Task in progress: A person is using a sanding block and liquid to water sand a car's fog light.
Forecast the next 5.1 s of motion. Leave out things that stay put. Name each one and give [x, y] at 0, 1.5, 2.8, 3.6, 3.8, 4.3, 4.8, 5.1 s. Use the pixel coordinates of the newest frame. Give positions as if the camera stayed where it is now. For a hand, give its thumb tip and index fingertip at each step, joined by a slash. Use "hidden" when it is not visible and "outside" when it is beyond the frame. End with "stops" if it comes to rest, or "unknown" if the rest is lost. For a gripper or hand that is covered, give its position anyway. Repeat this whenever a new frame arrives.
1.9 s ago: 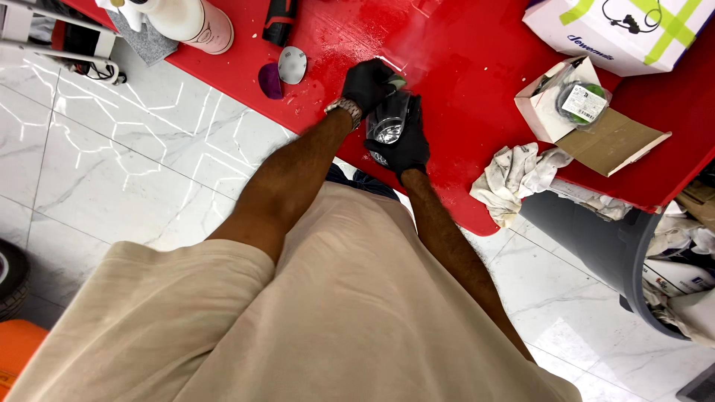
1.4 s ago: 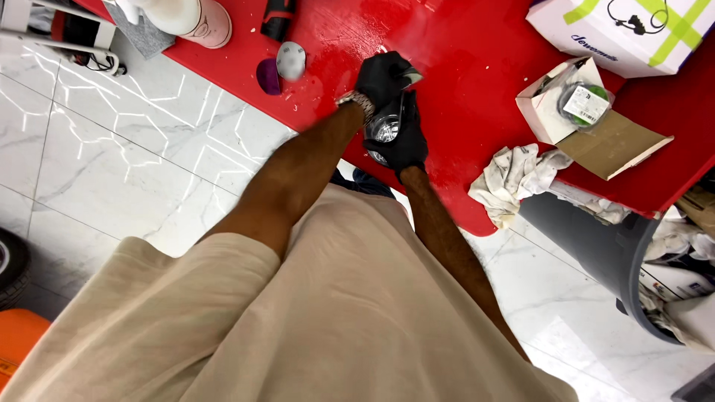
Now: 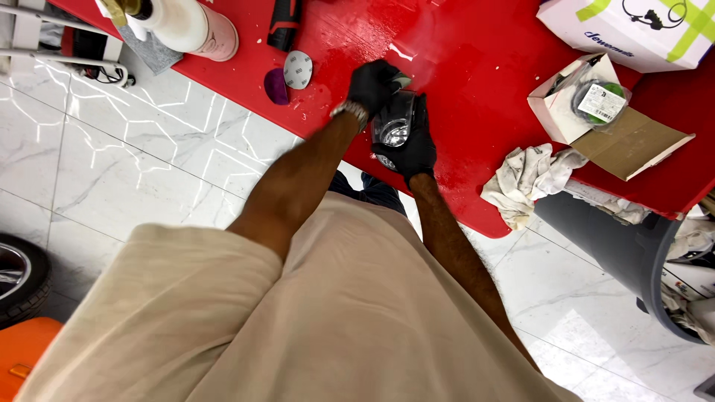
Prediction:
small green sanding block: [401, 82] [382, 89] [386, 94] [389, 79] [388, 103] [390, 80] [404, 107] [406, 96]
left hand: [408, 84]/[399, 75] [389, 90]/[379, 85] [387, 105]/[379, 94] [390, 84]/[384, 73] [387, 109]/[381, 97] [394, 92]/[387, 82] [399, 108]/[395, 99] [410, 108]/[403, 93]

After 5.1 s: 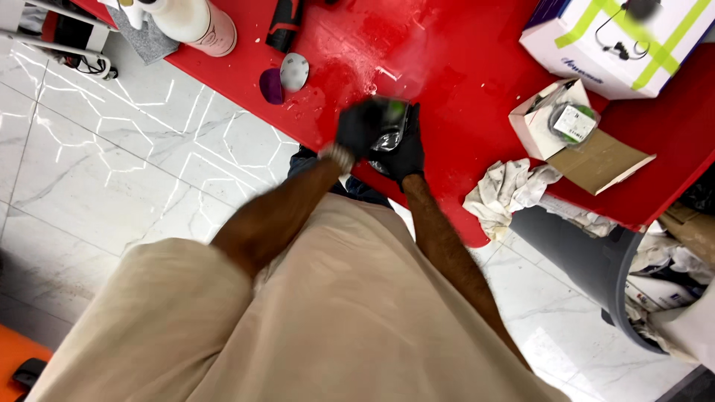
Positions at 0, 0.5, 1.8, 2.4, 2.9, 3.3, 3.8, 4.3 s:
small green sanding block: [394, 109] [401, 115] [396, 93] [397, 118] [397, 96] [388, 95] [382, 97] [377, 122]
left hand: [397, 121]/[391, 106] [397, 119]/[393, 111] [398, 103]/[393, 91] [395, 126]/[390, 110] [394, 103]/[388, 90] [388, 104]/[384, 91] [382, 106]/[376, 94] [372, 128]/[365, 117]
right hand: [361, 159]/[421, 103] [365, 155]/[405, 104] [359, 160]/[416, 105] [378, 136]/[425, 101] [364, 153]/[427, 104] [363, 137]/[421, 106] [363, 158]/[425, 107] [364, 156]/[421, 104]

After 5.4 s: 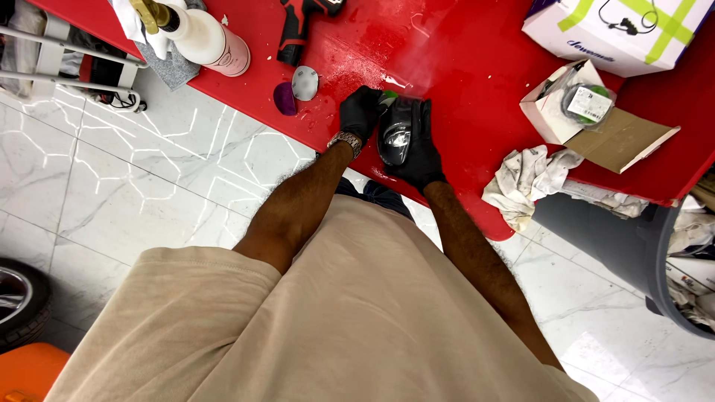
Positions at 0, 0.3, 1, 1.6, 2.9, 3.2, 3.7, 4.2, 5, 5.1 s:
small green sanding block: [388, 98] [384, 112] [382, 137] [391, 104] [410, 131] [404, 103] [408, 110] [409, 142] [401, 131] [393, 113]
left hand: [389, 108]/[382, 95] [383, 123]/[378, 115] [382, 142]/[374, 132] [388, 114]/[382, 103] [401, 131]/[401, 119] [410, 112]/[397, 109] [412, 116]/[402, 112] [409, 145]/[400, 134] [396, 141]/[387, 133] [397, 120]/[384, 117]
right hand: [387, 173]/[410, 104] [373, 167]/[417, 101] [372, 166]/[421, 102] [371, 161]/[418, 96] [392, 174]/[423, 97] [386, 175]/[421, 100] [378, 172]/[425, 102] [379, 167]/[413, 104] [379, 159]/[433, 98] [379, 166]/[432, 98]

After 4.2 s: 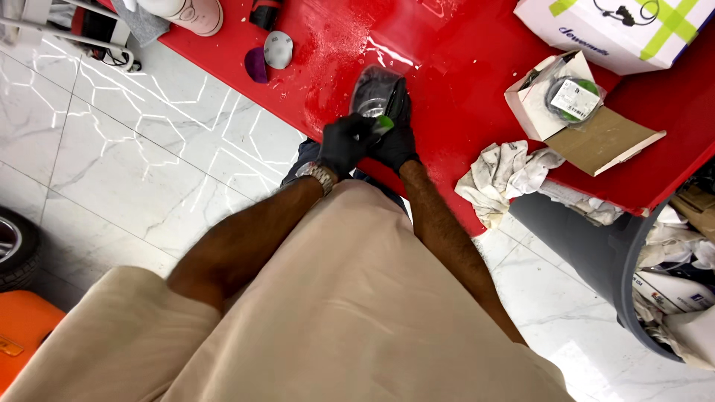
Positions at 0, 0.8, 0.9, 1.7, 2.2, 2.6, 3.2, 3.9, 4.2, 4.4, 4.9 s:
small green sanding block: [382, 124] [376, 112] [369, 92] [379, 127] [375, 133] [380, 123] [376, 129] [369, 104] [366, 73] [363, 117] [379, 83]
left hand: [382, 128]/[374, 115] [370, 122]/[362, 113] [372, 100]/[360, 96] [372, 130]/[366, 117] [371, 140]/[363, 126] [375, 132]/[367, 119] [374, 132]/[367, 117] [368, 109]/[360, 100] [366, 82]/[360, 76] [363, 120]/[357, 112] [378, 90]/[372, 77]
right hand: [352, 149]/[394, 85] [353, 140]/[413, 80] [353, 148]/[412, 80] [352, 136]/[408, 84] [350, 144]/[413, 86] [352, 147]/[419, 88] [354, 142]/[416, 80] [350, 161]/[420, 83] stops

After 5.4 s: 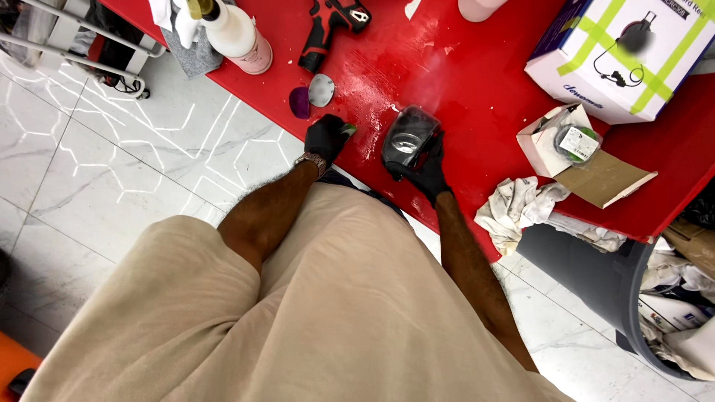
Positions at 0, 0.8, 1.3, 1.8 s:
left hand: [352, 132]/[344, 120] [292, 111]/[285, 97] [194, 27]/[171, 8] [200, 35]/[194, 34]
right hand: [383, 173]/[428, 132] [395, 150]/[419, 146] stops

